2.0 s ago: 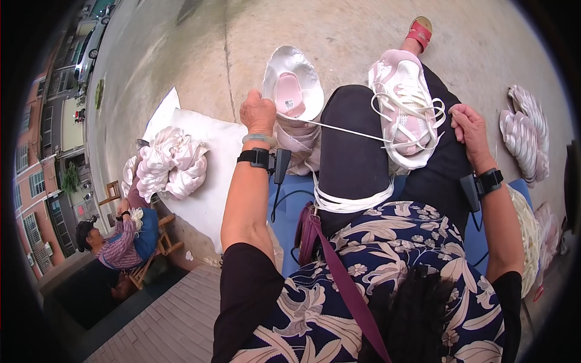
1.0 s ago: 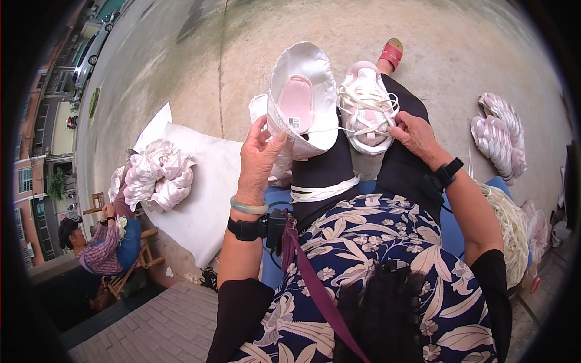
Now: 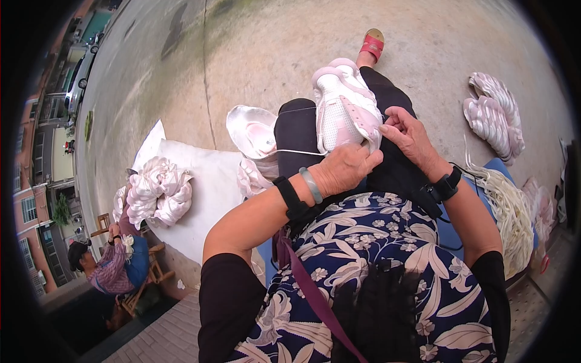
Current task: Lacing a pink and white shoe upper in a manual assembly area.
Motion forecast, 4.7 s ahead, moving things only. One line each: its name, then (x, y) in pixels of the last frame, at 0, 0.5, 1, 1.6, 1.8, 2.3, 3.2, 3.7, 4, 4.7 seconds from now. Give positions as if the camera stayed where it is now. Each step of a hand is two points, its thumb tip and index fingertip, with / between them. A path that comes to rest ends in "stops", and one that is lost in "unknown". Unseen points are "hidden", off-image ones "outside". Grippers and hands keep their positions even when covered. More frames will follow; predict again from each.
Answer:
pink and white shoe upper: (348, 120) (348, 116) (328, 124) (353, 116) (353, 109) (353, 108) (350, 109) (361, 109) (355, 109) (351, 110)
left hand: (367, 169)/(377, 154) (307, 110)/(307, 104) (308, 67)/(304, 74) (332, 154)/(318, 149) (328, 132)/(317, 138) (342, 121)/(329, 129) (345, 122)/(331, 125) (351, 140)/(341, 118) (322, 129)/(334, 116) (319, 132)/(328, 113)
right hand: (381, 128)/(386, 117) (371, 145)/(379, 103) (356, 163)/(339, 122) (379, 155)/(386, 107) (379, 153)/(390, 109) (381, 127)/(384, 105) (369, 123)/(377, 112) (380, 133)/(391, 125) (454, 158)/(456, 161) (504, 207)/(503, 208)

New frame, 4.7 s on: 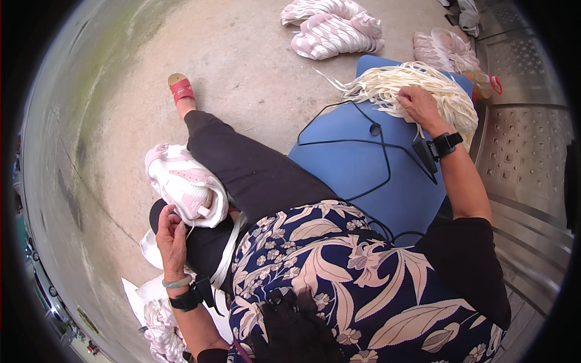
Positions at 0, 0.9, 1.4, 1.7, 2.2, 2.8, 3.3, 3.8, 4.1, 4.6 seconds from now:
pink and white shoe upper: (186, 185) (188, 179) (188, 179) (188, 179) (188, 179) (188, 179) (188, 179) (188, 178) (196, 176) (197, 177)
flat white shoelace: hidden (230, 258) (223, 256) (192, 226) (249, 170) (221, 208) (205, 188) (174, 178) (177, 171) (177, 170)
left hand: (183, 224)/(175, 205) (203, 257)/(202, 253) (209, 246)/(210, 243) (192, 261)/(201, 260) (205, 259)/(213, 264) (221, 221)/(222, 222) (199, 208)/(203, 205) (180, 187)/(175, 188) (181, 181)/(173, 184) (178, 177)/(172, 182)
right hand: (401, 97)/(403, 98) (236, 234)/(235, 229) (230, 238)/(234, 233) (202, 183)/(211, 186) (337, 16)/(346, 19) (220, 205)/(206, 190) (211, 167)/(216, 164) (182, 173)/(183, 172) (184, 162)/(185, 162) (184, 163)/(186, 162)

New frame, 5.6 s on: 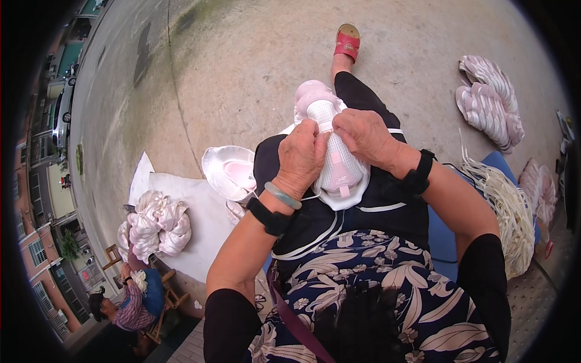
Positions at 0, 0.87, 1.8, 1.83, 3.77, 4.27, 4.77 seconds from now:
flat white shoelace: (327, 131) (327, 133) (304, 137) (297, 139) (353, 231) (296, 136) (301, 192)
left hand: (326, 135)/(315, 134) (325, 142)/(321, 133) (243, 147)/(243, 153) (219, 158)/(221, 163) (99, 224)/(100, 222) (103, 234)/(101, 227) (89, 226)/(87, 223)
right hand: (339, 131)/(341, 130) (336, 132)/(339, 131) (362, 134)/(356, 124) (365, 135)/(358, 124) unknown

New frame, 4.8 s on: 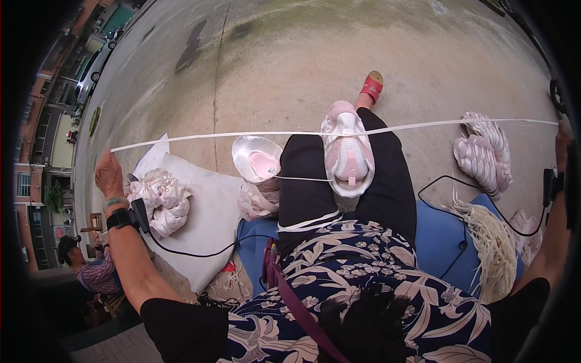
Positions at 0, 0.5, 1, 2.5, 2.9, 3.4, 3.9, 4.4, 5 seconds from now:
left hand: (112, 151)/(111, 148) (308, 160)/(303, 176) (349, 154)/(351, 149) (267, 126)/(275, 127) (330, 140)/(331, 147) (329, 132)/(331, 135) (331, 130)/(330, 134) (337, 135)/(335, 130) (340, 151)/(337, 131)
right hand: (557, 135)/(557, 140) (388, 163)/(390, 171) (367, 133)/(367, 135) (360, 141)/(364, 144) (361, 144)/(369, 148) (349, 161)/(347, 146) (349, 160)/(346, 141) stops

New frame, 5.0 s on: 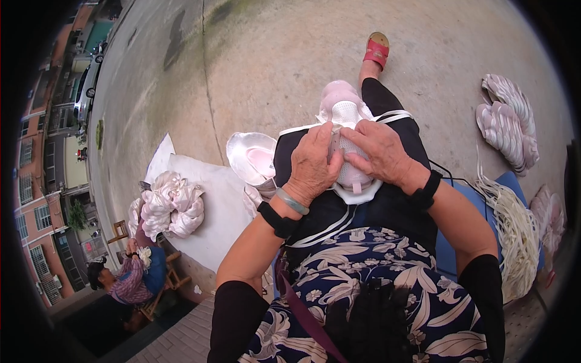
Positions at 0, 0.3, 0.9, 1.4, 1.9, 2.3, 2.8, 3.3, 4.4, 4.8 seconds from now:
flat white shoelace: (338, 126) (336, 127) (337, 130) (337, 132) (342, 133) (389, 128) (365, 141) (351, 138) (370, 156) (348, 157)
left hand: (337, 148)/(330, 124) (334, 150)/(331, 136) (328, 147)/(327, 140) (331, 140)/(333, 134) (330, 135)/(328, 121) (338, 137)/(325, 120) (338, 122)/(332, 112) (337, 120)/(333, 111) (325, 121)/(326, 122) (326, 139)/(316, 127)
right hand: (352, 158)/(346, 134) (350, 159)/(343, 137) (339, 145)/(341, 134) (339, 140)/(345, 134) (349, 151)/(351, 147) (479, 214)/(481, 212) (391, 164)/(391, 150) (366, 158)/(369, 145) (448, 237)/(453, 236) (374, 178)/(382, 146)

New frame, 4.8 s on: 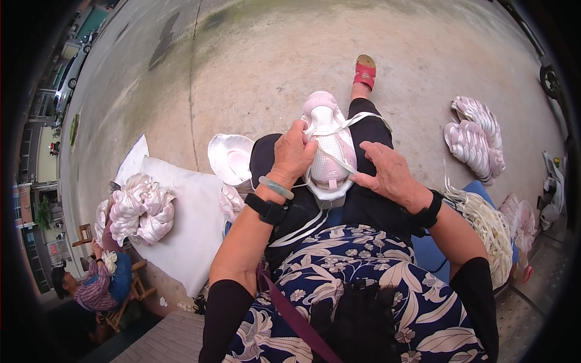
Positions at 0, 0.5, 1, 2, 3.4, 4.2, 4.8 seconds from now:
flat white shoelace: (334, 157) (340, 156) (344, 149) (348, 137) (301, 146) (306, 152) (311, 152)
left hand: (313, 141)/(305, 130) (314, 143)/(304, 132) (332, 136)/(318, 106) (336, 139)/(334, 123) (131, 206)/(137, 211) (101, 238)/(114, 245) (122, 270)/(129, 272)
right hand: (357, 176)/(364, 148) (370, 178)/(376, 183) (336, 165)/(348, 119) (353, 141)/(350, 137) (347, 124)/(352, 131) (342, 121)/(349, 132) (356, 139)/(352, 139)

